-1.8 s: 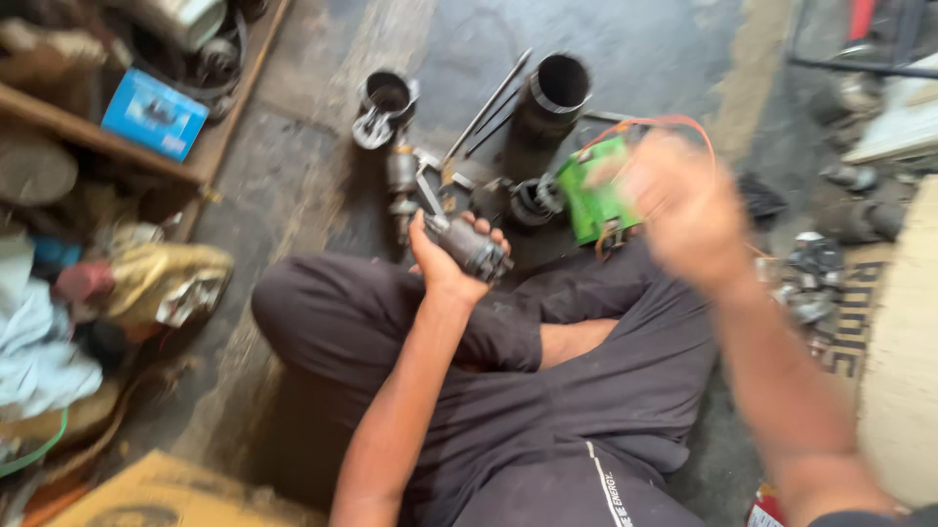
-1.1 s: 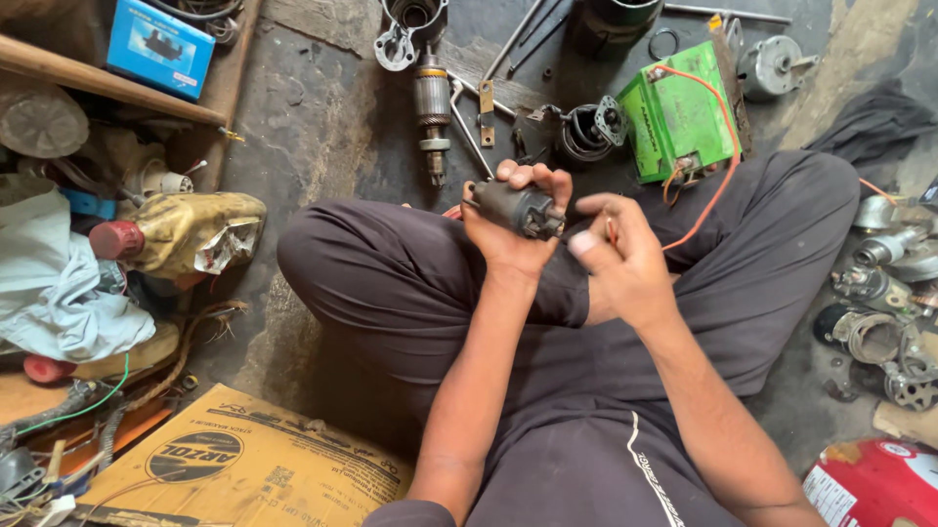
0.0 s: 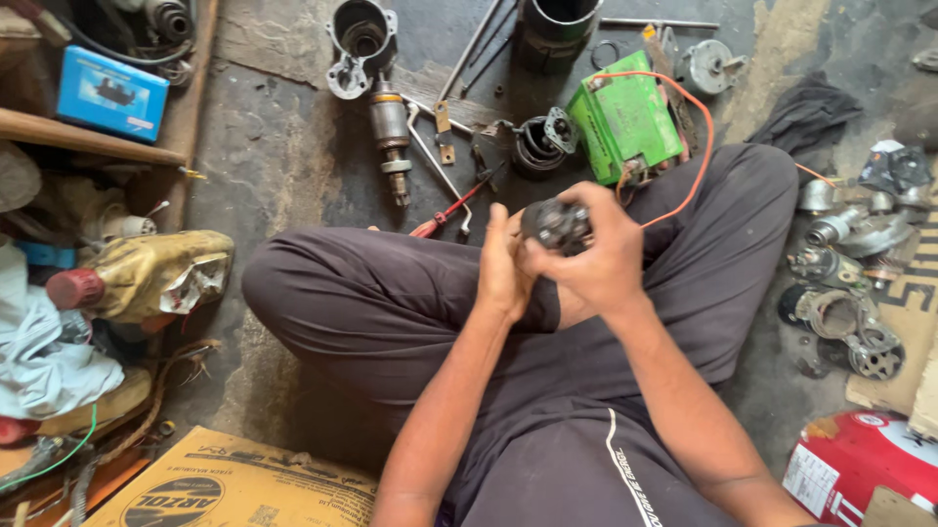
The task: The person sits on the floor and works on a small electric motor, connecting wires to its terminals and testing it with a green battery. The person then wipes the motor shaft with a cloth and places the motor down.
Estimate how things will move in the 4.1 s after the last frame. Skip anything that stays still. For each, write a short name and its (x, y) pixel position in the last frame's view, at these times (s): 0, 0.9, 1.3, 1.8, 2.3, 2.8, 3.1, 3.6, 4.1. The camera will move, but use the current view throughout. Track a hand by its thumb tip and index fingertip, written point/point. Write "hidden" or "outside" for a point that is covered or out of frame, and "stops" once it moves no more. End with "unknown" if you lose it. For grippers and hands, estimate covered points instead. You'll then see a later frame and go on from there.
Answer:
dark cylindrical starter solenoid: (554, 225) (542, 234) (537, 233) (533, 226) (532, 228) (532, 219) (536, 218) (528, 217) (525, 227)
red-orange battery wire: (709, 135) (686, 132) (679, 132) (660, 131) (655, 134) (676, 127) (678, 125) (689, 127) (677, 130)
left hand: (499, 210)/(546, 211) (506, 216)/(539, 192) (505, 230)/(538, 200) (515, 234)/(533, 200) (517, 236)/(535, 203) (535, 239)/(534, 197) (532, 238)/(537, 198) (512, 235)/(527, 197) (550, 254)/(523, 200)
right hand: (533, 240)/(563, 197) (524, 256)/(542, 205) (521, 262)/(532, 204) (555, 246)/(561, 201) (552, 244)/(558, 205) (581, 232)/(566, 213) (563, 250)/(565, 236) (556, 255)/(559, 248) (575, 247)/(581, 223)

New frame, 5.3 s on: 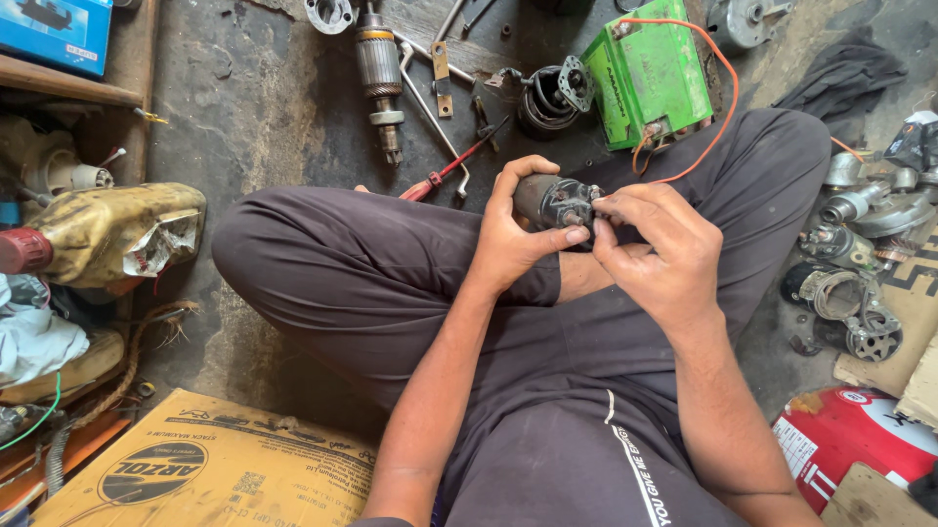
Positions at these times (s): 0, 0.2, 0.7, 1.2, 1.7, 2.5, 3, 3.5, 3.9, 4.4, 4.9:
dark cylindrical starter solenoid: (553, 202) (554, 203) (557, 203) (566, 209) (565, 209) (520, 174) (530, 167) (532, 167) (532, 174) (531, 180) (538, 175)
red-orange battery wire: (734, 88) (737, 90) (737, 87) (736, 94) (738, 94) (728, 100) (729, 89) (753, 93) (711, 116) (722, 122) (726, 103)
light orange battery wire: (846, 146) (846, 146) (846, 146) (846, 146) (846, 146) (846, 146) (846, 146) (846, 146) (846, 146) (831, 138) (809, 70)
left hand: (583, 236)/(551, 169) (587, 238)/(552, 170) (592, 239)/(553, 168) (590, 243)/(553, 171) (593, 238)/(552, 173) (503, 187)/(520, 150) (524, 189)/(527, 148) (539, 193)/(534, 151) (545, 201)/(530, 154) (546, 207)/(532, 154) (552, 205)/(539, 154)
right hand: (602, 221)/(608, 200) (600, 218)/(611, 204) (600, 218)/(618, 211) (619, 209)/(616, 183) (637, 195)/(629, 178) (578, 203)/(572, 169) (599, 193)/(592, 167) (572, 207)/(572, 186) (709, 167)/(717, 150) (843, 149)/(855, 136) outside

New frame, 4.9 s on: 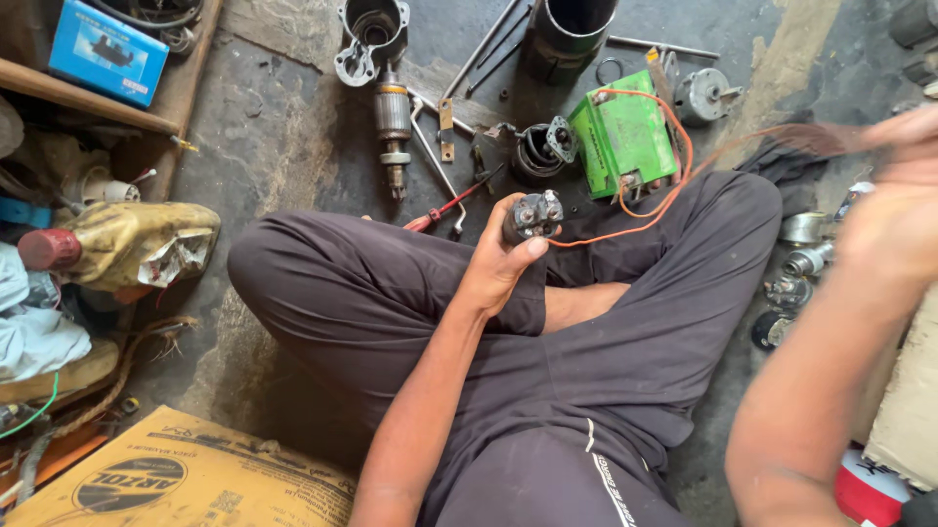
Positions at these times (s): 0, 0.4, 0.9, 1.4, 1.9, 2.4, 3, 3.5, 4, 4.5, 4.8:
dark cylindrical starter solenoid: (532, 217) (537, 222) (540, 223) (537, 220) (540, 213) (541, 218) (538, 215) (522, 208) (506, 205) (502, 182) (500, 180)
red-orange battery wire: (687, 164) (679, 151) (680, 155) (679, 154) (678, 156) (680, 160) (684, 158) (688, 163) (682, 162) (684, 153) (659, 119)
light orange battery wire: (747, 139) (712, 258) (705, 255) (709, 265) (645, 282) (615, 197) (685, 251) (631, 229) (789, 239) (767, 270) (767, 270)
left hand: (544, 242)/(533, 199) (548, 247)/(537, 202) (550, 250)/(539, 204) (548, 246)/(538, 202) (506, 231)/(539, 197) (509, 211)/(542, 203) (507, 211)/(537, 205) (497, 206)/(517, 196) (482, 205)/(510, 198) (513, 181)/(499, 167) (536, 220)/(502, 163)
right hand: (893, 124)/(908, 118) (585, 209)/(591, 197) (576, 202)/(582, 192) (606, 194)/(608, 182) (666, 218)/(660, 191) (612, 234)/(615, 220) (547, 260)/(558, 243) (649, 250)/(644, 241) (643, 277)/(657, 243) (625, 241)/(628, 229) (669, 220)/(668, 213)

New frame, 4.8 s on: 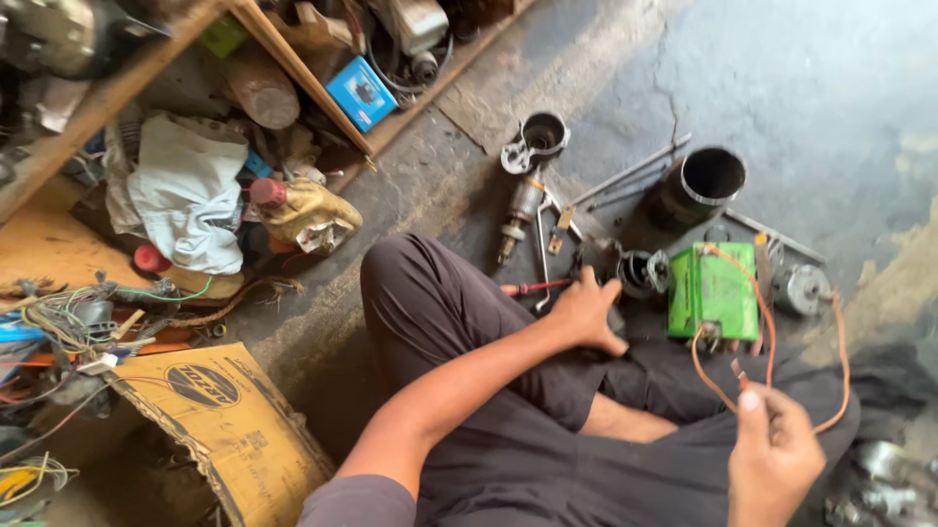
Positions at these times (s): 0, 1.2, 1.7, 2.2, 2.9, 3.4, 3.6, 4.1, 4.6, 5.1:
dark cylindrical starter solenoid: (604, 305) (590, 340) (590, 340) (590, 340) (590, 340) (590, 340) (590, 340) (590, 340) (590, 340) (598, 349)
red-orange battery wire: (767, 310) (765, 351) (769, 385) (772, 354) (788, 371) (832, 387) (755, 367) (816, 389) (828, 396) (791, 378)
left hand: (622, 350)/(613, 292) (609, 477)/(599, 471) (653, 478)/(674, 444) (577, 337)/(573, 343) (643, 445)/(662, 433) (652, 461)/(643, 447) (620, 459)/(625, 447) (635, 461)/(637, 455) (646, 449)/(647, 439) (597, 349)/(608, 347)
right hand: (751, 399)/(752, 393) (632, 470)/(635, 463) (653, 469)/(653, 471) (698, 457)/(697, 452) (671, 452)/(670, 434) (665, 462)/(678, 459) (647, 466)/(642, 462) (656, 464)/(665, 454) (669, 456)/(678, 450) (699, 434)/(700, 432)

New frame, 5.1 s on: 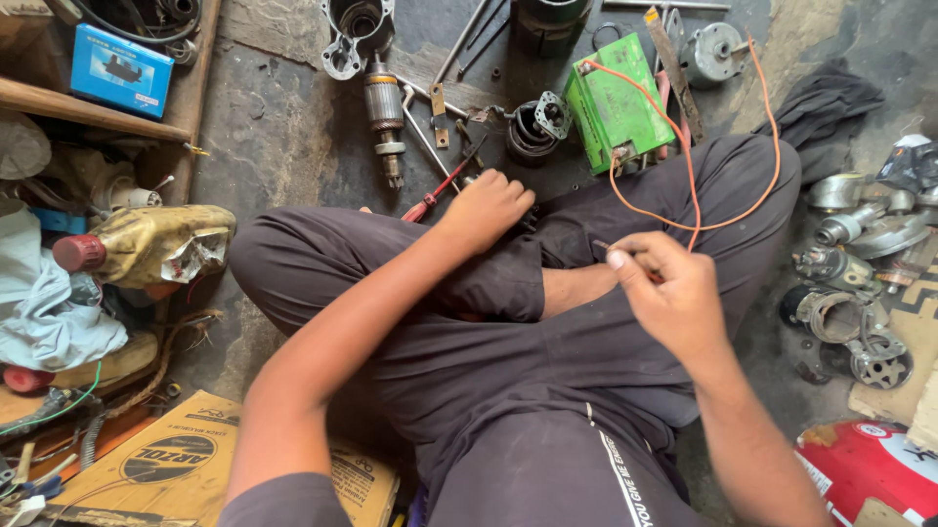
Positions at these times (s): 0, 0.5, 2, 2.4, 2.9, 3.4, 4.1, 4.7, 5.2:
dark cylindrical starter solenoid: (510, 209) (507, 200) (494, 205) (504, 218) (509, 225) (517, 231) (516, 239) (516, 241) (516, 247)
red-orange battery wire: (684, 146) (674, 144) (626, 130) (641, 136) (645, 139) (638, 143) (651, 136) (647, 134) (653, 140)
left hand: (510, 210)/(519, 201) (533, 220)/(527, 185) (519, 227)/(511, 179) (528, 244)/(514, 185) (529, 251)/(519, 193) (534, 260)/(526, 202) (531, 273)/(538, 215) (527, 275)/(539, 219) (530, 276)/(538, 223)
right hand: (616, 254)/(619, 250) (621, 244)/(629, 232) (521, 199)/(524, 188) (542, 218)/(543, 213) (553, 234)/(543, 217) (552, 240)/(547, 221) (569, 238)/(564, 228) (552, 254)/(549, 236) (557, 260)/(562, 252)

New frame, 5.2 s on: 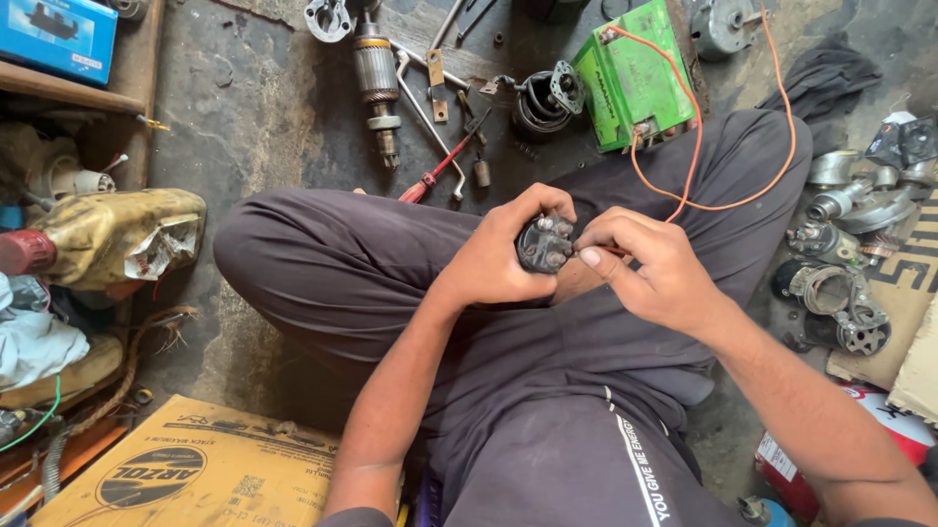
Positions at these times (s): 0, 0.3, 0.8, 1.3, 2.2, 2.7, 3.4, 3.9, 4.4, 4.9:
dark cylindrical starter solenoid: (544, 243) (563, 258) (554, 230) (556, 229) (508, 188) (485, 169) (486, 169) (480, 169) (450, 158) (470, 145)
red-orange battery wire: (699, 124) (703, 136) (729, 140) (721, 140) (681, 127) (557, 59) (507, 59) (511, 39) (507, 16) (519, 25)
small metal plunger: (481, 173) (481, 173) (481, 173) (481, 173) hidden hidden hidden hidden hidden (512, 197)
small dark coil spring: hidden hidden hidden hidden hidden hidden (531, 159) (552, 187) hidden hidden
left hand: (556, 274)/(566, 216) (575, 271)/(582, 229) (567, 268)/(566, 188) (569, 262)/(563, 180) (550, 170)/(591, 139) (470, 124)/(493, 147) (454, 130)/(493, 157) (457, 128)/(485, 153) (426, 113)/(451, 122) (436, 113)/(480, 132)
right hand: (587, 255)/(590, 246) (586, 255)/(588, 264) (604, 245)/(607, 227) (604, 246)/(605, 231) (568, 160)/(570, 164) (535, 191)/(545, 159) (540, 167)/(543, 149) (566, 194)/(583, 171) (472, 179)/(495, 162) (516, 213)/(524, 183)

